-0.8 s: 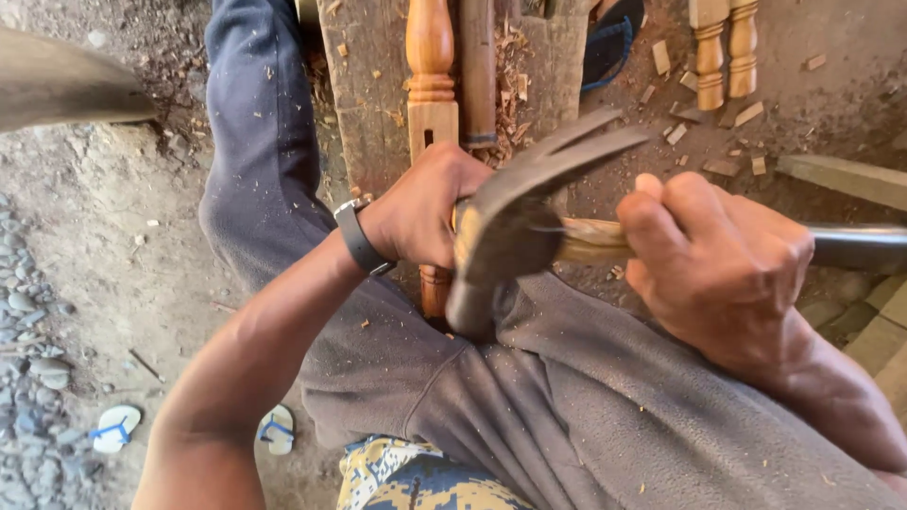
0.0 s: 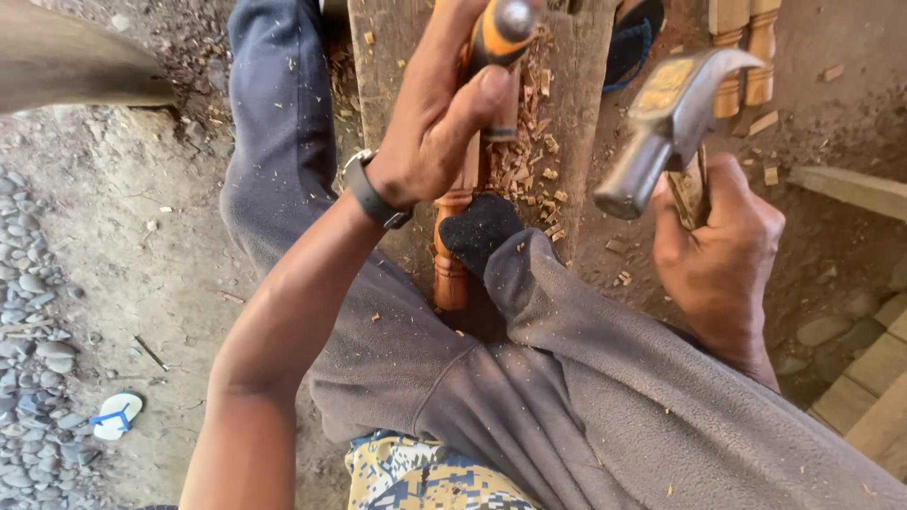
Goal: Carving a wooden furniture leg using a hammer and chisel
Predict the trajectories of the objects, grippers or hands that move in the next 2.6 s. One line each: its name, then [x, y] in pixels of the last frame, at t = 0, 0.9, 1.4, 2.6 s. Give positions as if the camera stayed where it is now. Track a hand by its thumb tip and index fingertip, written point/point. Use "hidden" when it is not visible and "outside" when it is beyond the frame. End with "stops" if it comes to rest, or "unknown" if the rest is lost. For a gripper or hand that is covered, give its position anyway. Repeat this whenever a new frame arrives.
claw hammer with wooden handle: [680, 167] [672, 170] [638, 136] [619, 110]
chisel with orange and black handle: [496, 50] [459, 235] [463, 251] [406, 244]
left hand: [510, 98]/outside [485, 307]/[481, 295] [494, 325]/[486, 314] [453, 305]/[461, 293]
right hand: [664, 180]/[681, 185] [655, 182]/[669, 194] [615, 178]/[635, 171] [601, 142]/[622, 113]

